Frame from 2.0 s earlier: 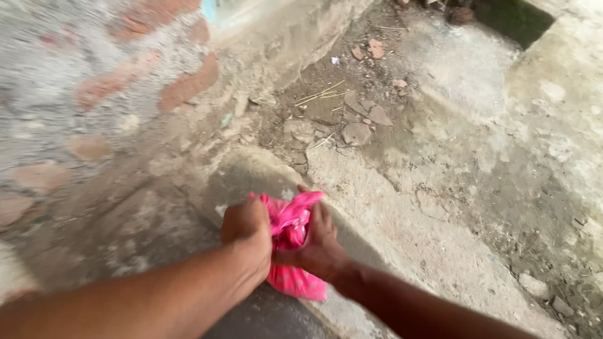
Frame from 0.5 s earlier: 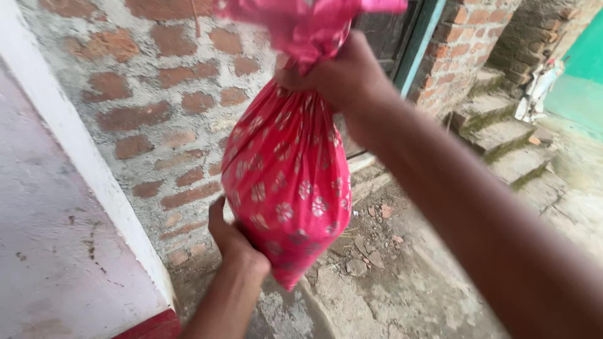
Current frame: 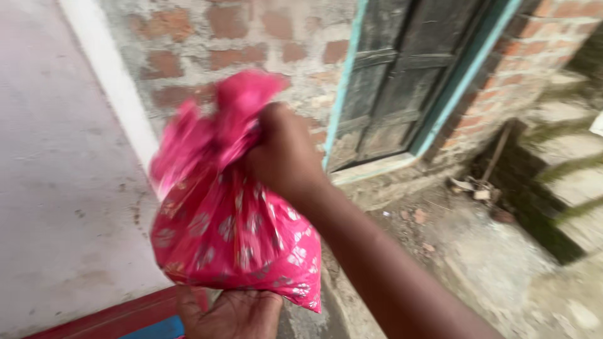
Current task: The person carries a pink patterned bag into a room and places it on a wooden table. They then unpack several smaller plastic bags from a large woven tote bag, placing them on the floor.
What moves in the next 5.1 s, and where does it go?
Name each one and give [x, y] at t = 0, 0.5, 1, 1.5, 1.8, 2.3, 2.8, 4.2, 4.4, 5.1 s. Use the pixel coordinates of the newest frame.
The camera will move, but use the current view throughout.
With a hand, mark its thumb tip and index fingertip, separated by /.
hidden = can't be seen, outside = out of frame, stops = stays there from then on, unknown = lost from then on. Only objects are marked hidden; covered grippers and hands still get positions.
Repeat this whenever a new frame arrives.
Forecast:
pink patterned plastic bag: [236, 217] [283, 170] [313, 106] [302, 39] [299, 38] [303, 36] [293, 25] outside outside hidden
left hand: [182, 269]/[224, 221] [269, 217]/[291, 186] [303, 110]/[310, 105] [292, 49]/[283, 49] [292, 55]/[284, 52] [298, 58]/[290, 56] [295, 47]/[278, 49] outside outside unknown
right hand: [239, 141]/[243, 128] [247, 208]/[214, 190] [316, 57]/[313, 46] outside outside outside outside outside unknown

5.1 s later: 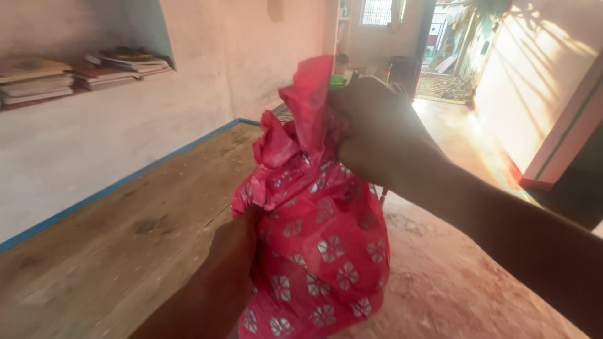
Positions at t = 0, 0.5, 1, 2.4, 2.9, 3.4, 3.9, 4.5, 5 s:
pink patterned plastic bag: [311, 231] [310, 153] [285, 149] [277, 200] [277, 201] [277, 201] [272, 200] [265, 198] [266, 203]
left hand: [258, 201]/[276, 215] [272, 155]/[283, 168] [259, 150]/[254, 157] [282, 196]/[264, 182] [272, 193]/[263, 181] [265, 189]/[258, 181] [261, 188]/[255, 183] [256, 190]/[233, 200] [264, 207]/[232, 205]
right hand: [348, 131]/[338, 121] [323, 95]/[314, 93] [285, 130]/[289, 126] [275, 190]/[272, 179] [273, 189]/[274, 178] [271, 187]/[275, 178] [267, 188]/[271, 180] [265, 190]/[264, 170] [269, 190]/[270, 183]

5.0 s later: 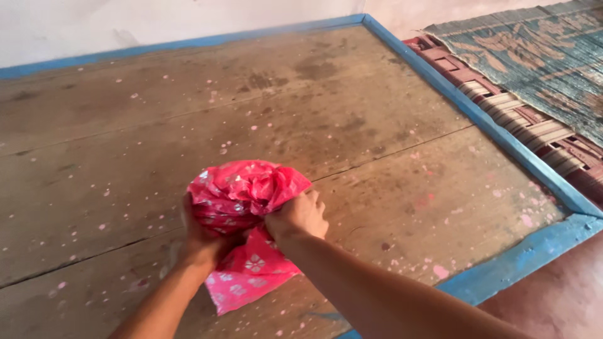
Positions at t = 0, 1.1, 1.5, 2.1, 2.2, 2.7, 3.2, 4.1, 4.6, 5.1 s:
pink patterned plastic bag: [250, 235] [417, 185] [425, 195] [431, 195] [427, 200] [492, 178] outside outside stops
left hand: [248, 235]/[189, 193] [394, 161]/[373, 142] [409, 178]/[379, 150] [412, 179]/[390, 148] [402, 186]/[383, 158] [512, 133]/[490, 122] [590, 111]/[586, 93] outside outside outside
right hand: [267, 215]/[291, 195] [453, 151]/[472, 150] [461, 165]/[475, 136] [473, 170]/[480, 152] [476, 172]/[483, 153] [536, 143]/[536, 148] outside outside outside outside

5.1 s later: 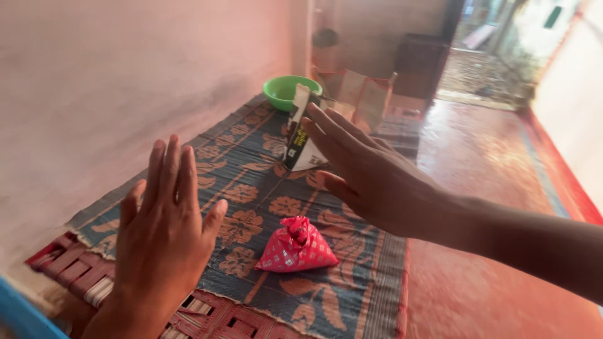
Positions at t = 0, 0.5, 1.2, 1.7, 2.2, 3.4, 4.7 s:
white printed tote bag: [306, 137] [306, 137] [306, 137] [306, 137] [306, 137] [306, 137] [302, 158]
left hand: [223, 205]/[183, 148] [287, 188]/[247, 141] [310, 132]/[290, 98] [342, 106]/[324, 78] [342, 103]/[321, 80] [312, 138]/[297, 138] [318, 187]/[312, 194]
right hand: [319, 182]/[308, 117] [385, 145]/[363, 93] [384, 99]/[369, 67] [393, 79]/[376, 52] [377, 73]/[363, 49] [327, 111]/[305, 103] [342, 162]/[326, 169]

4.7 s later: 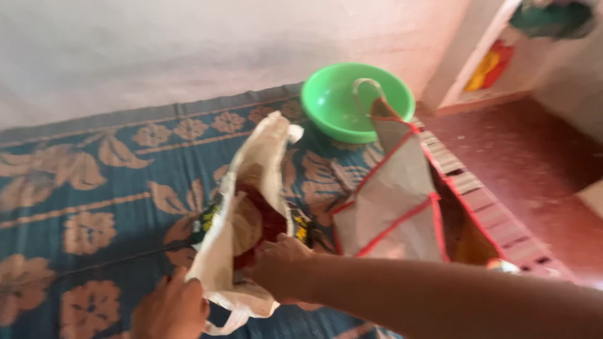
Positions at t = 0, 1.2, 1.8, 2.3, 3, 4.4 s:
white printed tote bag: [247, 231] [235, 216] [231, 226] [257, 244] [252, 238] [254, 219]
left hand: [204, 305]/[192, 306] [218, 266]/[190, 261] [173, 243]/[207, 194] [239, 262]/[226, 218] [255, 261]/[232, 218] [259, 238]/[244, 198]
right hand: [288, 297]/[256, 281] [322, 248]/[330, 202] [265, 231]/[252, 187] [292, 273]/[285, 225] [287, 272]/[279, 231] [289, 262]/[278, 217]

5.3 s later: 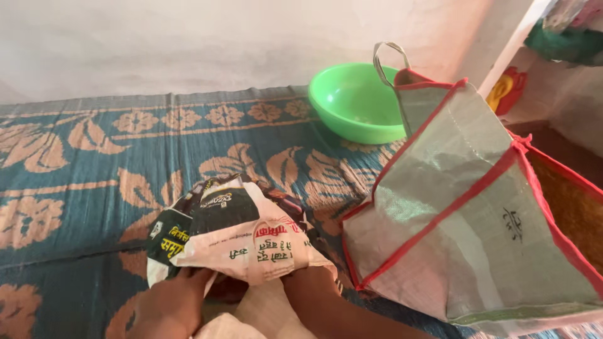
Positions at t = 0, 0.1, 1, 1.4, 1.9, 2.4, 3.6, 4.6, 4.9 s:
white printed tote bag: [240, 254] [233, 259] [170, 267] [56, 308] [107, 283] [96, 262] [96, 262] hidden hidden
grey woven tote bag with red trim: [471, 212] [471, 212] [471, 212] [471, 212] [471, 212] [471, 212] [422, 247] [414, 247] [415, 243]
left hand: [197, 300]/[209, 265] [191, 297]/[205, 270] [78, 244]/[103, 229] outside [98, 215]/[97, 214] [292, 201]/[274, 208] [370, 255]/[325, 228] [402, 237]/[366, 214] [377, 229]/[359, 185]
right hand: [292, 312]/[281, 280] [290, 314]/[279, 286] [210, 256]/[208, 239] outside [219, 222]/[207, 205] [416, 218]/[371, 176] [436, 228]/[408, 199] [435, 217]/[406, 196] [457, 220]/[423, 194]

